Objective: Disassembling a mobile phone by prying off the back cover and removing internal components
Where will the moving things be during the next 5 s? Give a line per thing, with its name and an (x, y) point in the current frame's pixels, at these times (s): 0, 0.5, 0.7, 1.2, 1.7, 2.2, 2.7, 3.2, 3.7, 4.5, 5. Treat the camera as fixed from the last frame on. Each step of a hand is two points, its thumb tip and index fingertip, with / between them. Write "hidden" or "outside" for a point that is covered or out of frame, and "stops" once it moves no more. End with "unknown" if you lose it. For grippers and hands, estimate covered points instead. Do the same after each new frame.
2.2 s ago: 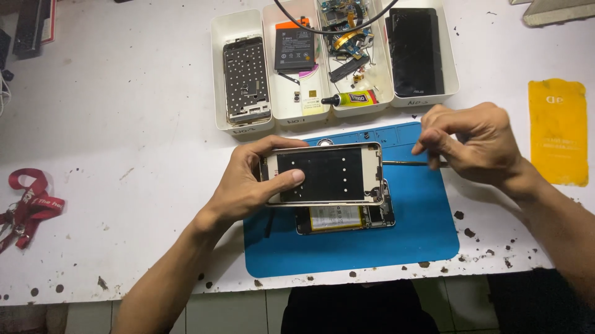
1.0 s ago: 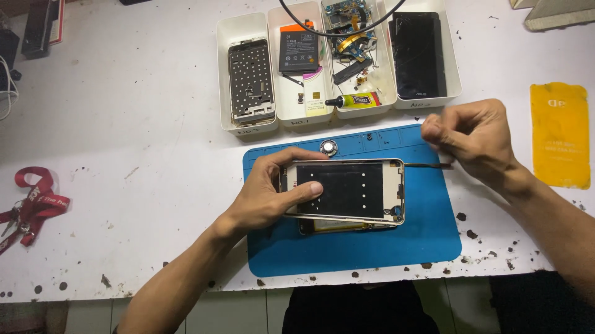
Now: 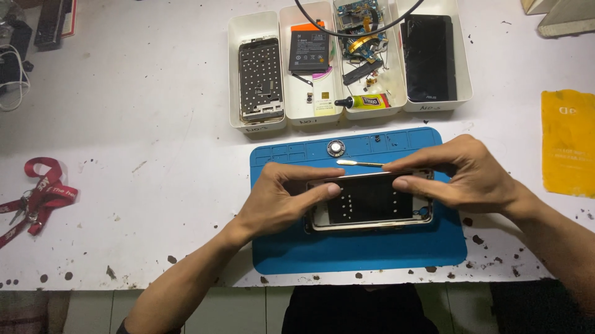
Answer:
gold phone back cover with black inner lining: (370, 199) (383, 208) (393, 222) (373, 211) (246, 77) (257, 76) stops
metal pry spudger: (379, 165) (379, 165) (379, 165) (379, 165) (379, 165) (379, 165) (379, 165) (379, 165) (379, 165) (424, 169) (408, 189)
left hand: (336, 190)/(343, 176) (349, 259)/(342, 189) (346, 267)/(379, 240) (325, 257)/(330, 253) (237, 120)/(241, 139) (261, 110)/(254, 118) (256, 115)/(263, 113) (247, 113)/(260, 115) (285, 139)/(289, 138) (344, 238)/(356, 181) (318, 177)/(316, 164)
right hand: (399, 190)/(385, 169) (397, 181)/(382, 175) (388, 197)/(374, 192) (417, 158)/(380, 149) (409, 154)/(392, 148) (405, 159)/(388, 151) (403, 165)/(388, 148) (404, 178)/(389, 148) (405, 172)/(389, 155) (418, 167)/(402, 158) (401, 187)/(385, 175)

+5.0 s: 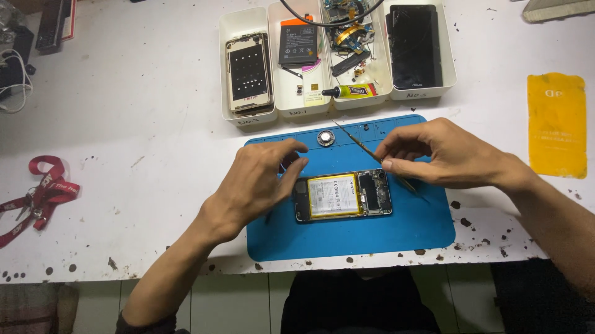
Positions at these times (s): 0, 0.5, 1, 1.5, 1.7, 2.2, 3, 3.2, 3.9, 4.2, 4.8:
opened phone with exposed battery: (343, 196) (343, 196) (343, 196) (343, 196) (343, 196) (343, 196) (341, 194) (341, 195) (340, 202) (337, 200) (330, 205)
metal pry spudger: (381, 161) (322, 183) (264, 196) (262, 195) (268, 195) stops
small black screwdriver: (269, 217) (269, 217) (269, 217) (259, 198) (320, 190) (383, 181) (388, 183) (389, 183) (378, 163) (344, 149) (319, 156)
left hand: (307, 163)/(306, 150) (322, 168)/(321, 167) (265, 179)/(266, 176) (265, 179)/(264, 175) (275, 181)/(270, 179) (274, 181)/(268, 178) (319, 225)/(330, 166) (321, 223)/(329, 165) (330, 206)/(324, 195) (328, 215)/(325, 183) (318, 212)/(303, 192)
right hand: (388, 170)/(374, 160) (325, 186)/(323, 168) (280, 197)/(270, 197) (295, 184)/(285, 184) (352, 183)/(349, 183) (405, 211)/(389, 180) (403, 217)/(388, 180) (402, 216)/(387, 180) (383, 199)/(372, 148) (360, 167)/(351, 127) (343, 170)/(332, 138)

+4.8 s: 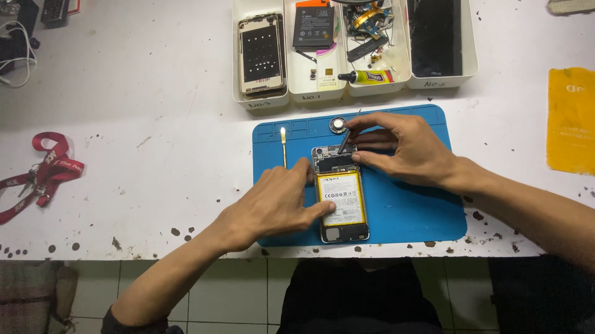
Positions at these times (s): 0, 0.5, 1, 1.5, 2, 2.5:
small black screwdriver: (350, 133) (360, 128) (373, 110) (364, 117) (372, 120) (365, 121)
left hand: (329, 201)/(313, 180) (324, 186)/(314, 190) (293, 125)/(309, 103) (301, 128)/(314, 119) (310, 142)/(321, 135) (304, 128)/(319, 119)
right hand: (356, 158)/(347, 125) (363, 148)/(354, 130) (372, 115)/(364, 98) (365, 125)/(358, 96) (379, 117)/(369, 107) (369, 112)/(362, 105)

